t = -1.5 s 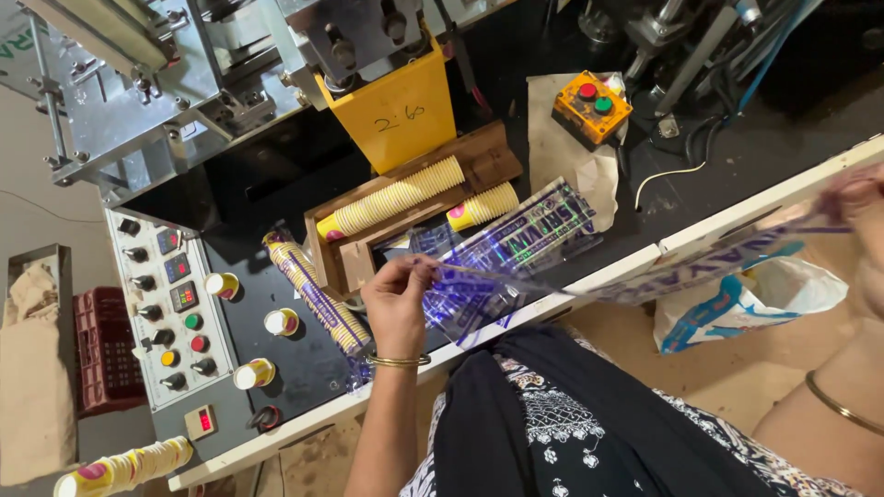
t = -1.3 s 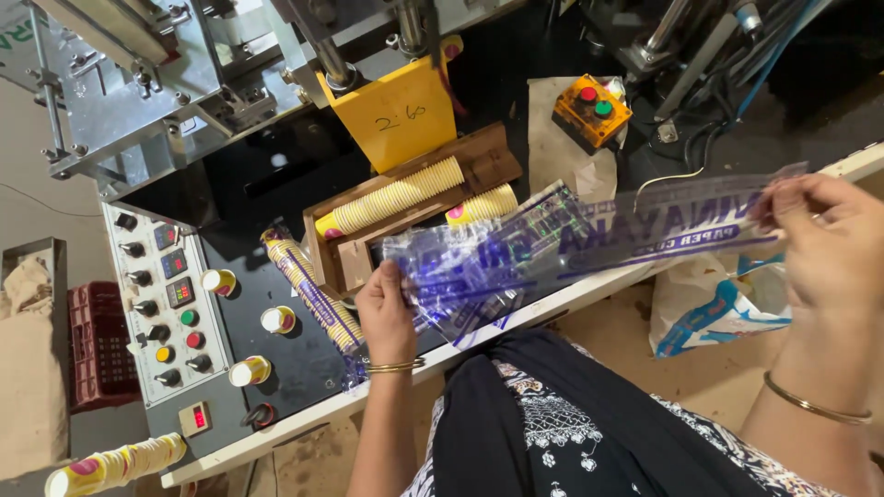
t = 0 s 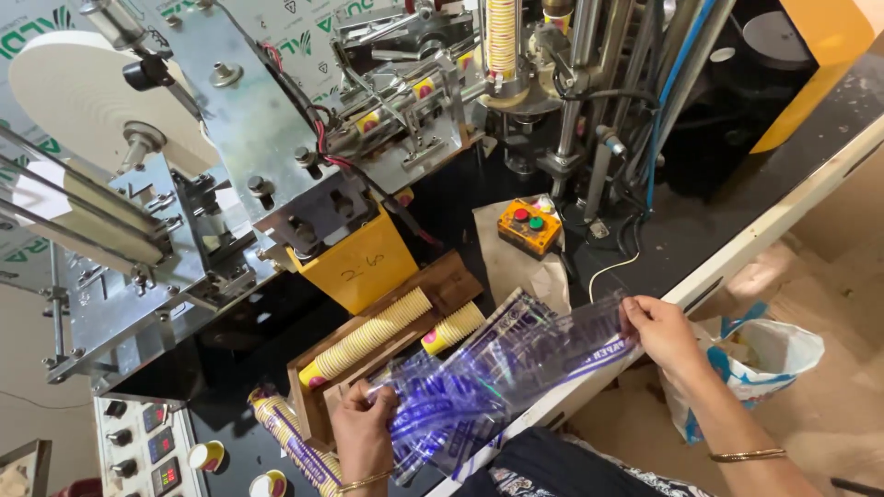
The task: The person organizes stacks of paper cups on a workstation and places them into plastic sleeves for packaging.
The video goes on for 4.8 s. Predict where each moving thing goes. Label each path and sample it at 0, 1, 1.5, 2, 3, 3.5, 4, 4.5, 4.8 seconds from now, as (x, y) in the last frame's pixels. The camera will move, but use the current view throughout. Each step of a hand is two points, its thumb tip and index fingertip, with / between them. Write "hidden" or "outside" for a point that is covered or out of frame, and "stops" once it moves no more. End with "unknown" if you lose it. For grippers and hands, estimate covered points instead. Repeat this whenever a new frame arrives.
clear plastic sleeve with purple print: (504, 370) (470, 370) (479, 347) (480, 374) (460, 368) (444, 370) (465, 369) (469, 380) (482, 389)
left hand: (389, 386)/(388, 398) (346, 396)/(348, 387) (356, 389)/(356, 390) (355, 401)/(366, 407) (345, 379)/(362, 387) (321, 386)/(327, 378) (394, 366)/(387, 352) (441, 375)/(435, 362) (480, 381)/(460, 360)
right hand: (627, 301)/(619, 321) (598, 302)/(591, 312) (588, 312)/(587, 304) (571, 318)/(563, 322) (575, 299)/(567, 307) (570, 320)/(564, 319) (542, 331)/(540, 333) (491, 349)/(496, 348) (486, 369)/(485, 356)

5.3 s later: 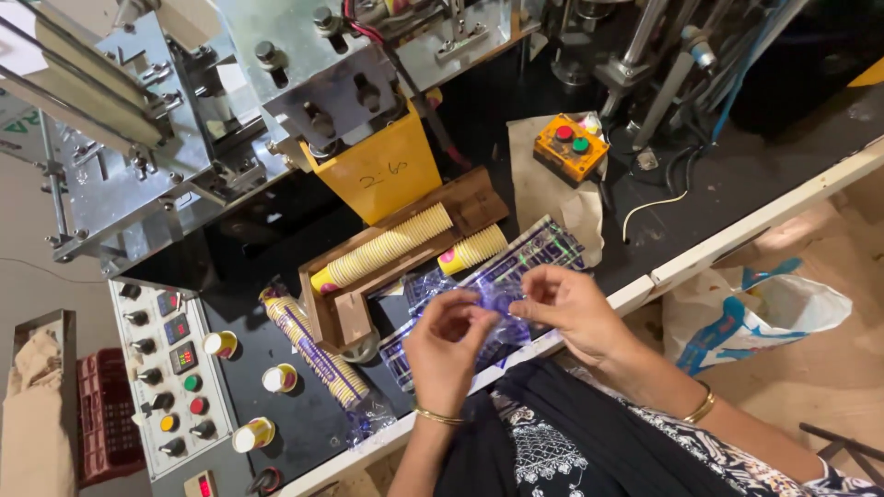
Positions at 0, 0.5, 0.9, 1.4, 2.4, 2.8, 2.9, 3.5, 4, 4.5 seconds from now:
clear plastic sleeve with purple print: (500, 315) (492, 308) (497, 318) (500, 297) (559, 273) (504, 265) (490, 269) (477, 302) (495, 278) (524, 239)
long stack of yellow paper cups: (383, 248) (383, 248) (383, 248) (383, 248) (383, 248) (383, 248) (389, 236) (392, 252) (376, 306) (498, 337)
left hand: (489, 316)/(474, 298) (498, 307)/(496, 292) (482, 307)/(477, 305) (502, 290)/(486, 267) (490, 322)/(479, 295) (346, 289)/(336, 280) (338, 280)/(327, 271) (355, 299)/(333, 268) (333, 247)/(338, 219) (448, 218)/(447, 185)
right hand: (518, 307)/(521, 292) (512, 302)/(509, 287) (522, 306)/(516, 307) (509, 284)/(512, 277) (604, 218)/(599, 214) (524, 187)/(517, 188) (494, 195)/(490, 196) (452, 236)/(459, 245) (494, 344)/(487, 357) (536, 168)/(534, 159)

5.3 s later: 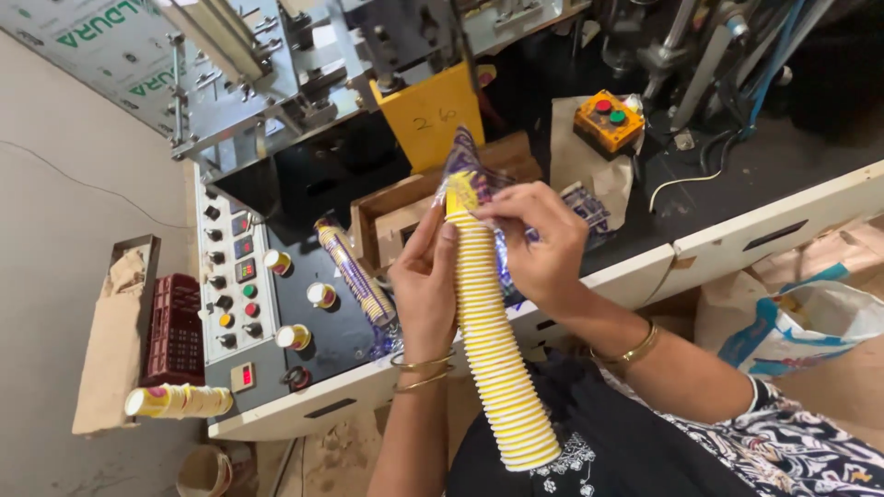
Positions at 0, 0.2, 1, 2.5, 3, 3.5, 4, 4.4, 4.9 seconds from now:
clear plastic sleeve with purple print: (477, 186) (443, 221) (501, 449) (637, 349) (646, 330) (634, 355) (580, 356) (502, 395) outside
long stack of yellow paper cups: (490, 338) (473, 354) (494, 464) (652, 353) (664, 333) (649, 352) (582, 350) (499, 397) outside
left hand: (450, 230)/(443, 199) (424, 267)/(411, 252) (492, 441)/(483, 432) (616, 346)/(626, 346) (641, 321)/(641, 311) (629, 357)/(624, 362) (567, 354)/(570, 354) (525, 401)/(492, 365) outside
right hand: (495, 207)/(487, 204) (499, 256)/(485, 264) (521, 453)/(532, 451) (652, 337)/(647, 334) (655, 342)/(658, 333) (652, 354)/(646, 343) (594, 367)/(601, 361) (519, 388)/(524, 383) (528, 335)/(520, 324)

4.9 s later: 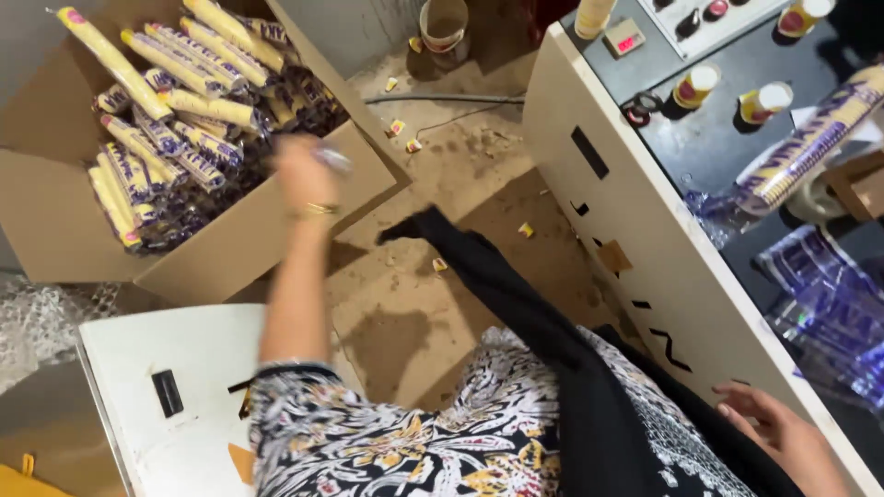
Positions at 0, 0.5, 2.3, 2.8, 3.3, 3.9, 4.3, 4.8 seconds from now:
left hand: (312, 140)/(324, 141) (531, 210)/(531, 187) unknown
right hand: (726, 407)/(728, 390) (811, 450)/(827, 427) unknown

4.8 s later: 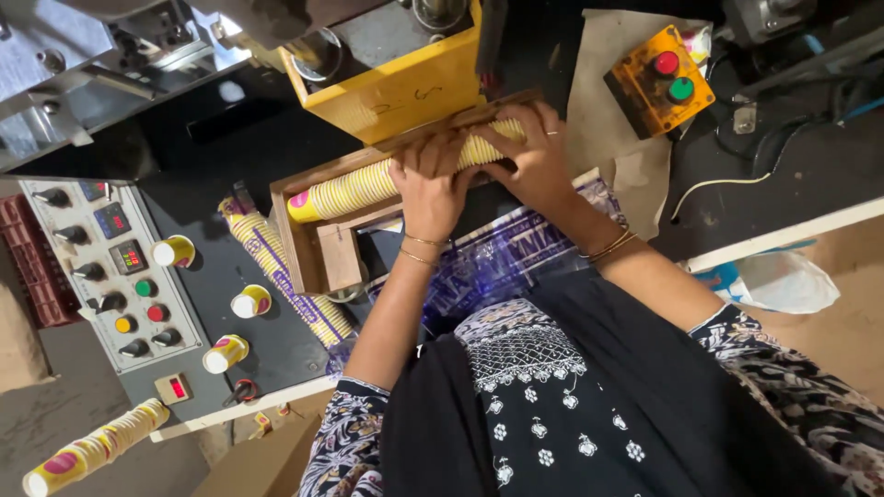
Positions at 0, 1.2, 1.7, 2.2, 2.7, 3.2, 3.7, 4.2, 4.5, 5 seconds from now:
long stack of yellow paper cups: (407, 173) (380, 184) stops
clear plastic sleeve with purple print: hidden (460, 293) (452, 345) (299, 348) (292, 314) (415, 291) (490, 286) (583, 306) (642, 364) (620, 391)
left hand: (478, 169)/(461, 130) (430, 294)/(420, 292) (422, 322)/(420, 315) (169, 465)/(144, 450) (159, 353)/(147, 342) (239, 307)/(260, 302) (304, 323)/(305, 313) (414, 283)/(393, 263) (714, 442)/(704, 418) (626, 449)/(608, 437)
right hand: (486, 164)/(479, 128) (497, 277)/(477, 233) (490, 333)/(489, 267) (437, 299)/(436, 284) (549, 268)/(536, 262) (669, 271)/(637, 279) (683, 264)/(674, 262) (768, 318)/(760, 322) (667, 344)/(689, 336) (638, 373)/(647, 357)

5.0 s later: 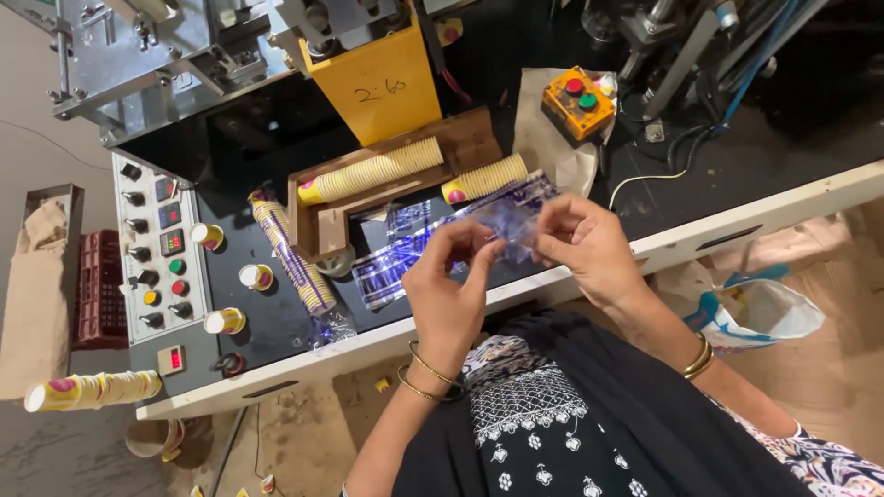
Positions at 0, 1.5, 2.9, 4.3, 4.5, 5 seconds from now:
long stack of yellow paper cups: (369, 171) (369, 171) (369, 171) (329, 186) (320, 238) (435, 249)
clear plastic sleeve with purple print: (508, 231) (534, 225) (479, 226) (413, 228) (388, 285) (491, 203)
left hand: (502, 245)/(488, 237) (528, 223)/(528, 209) (408, 241)/(405, 221) (286, 176)/(282, 151) (307, 166)/(316, 144) (413, 124)/(433, 101)
right hand: (533, 240)/(541, 233) (543, 218)/(544, 207) (524, 193)/(520, 185) (413, 214)/(412, 218) (391, 271)/(390, 282) (493, 142)/(511, 134)

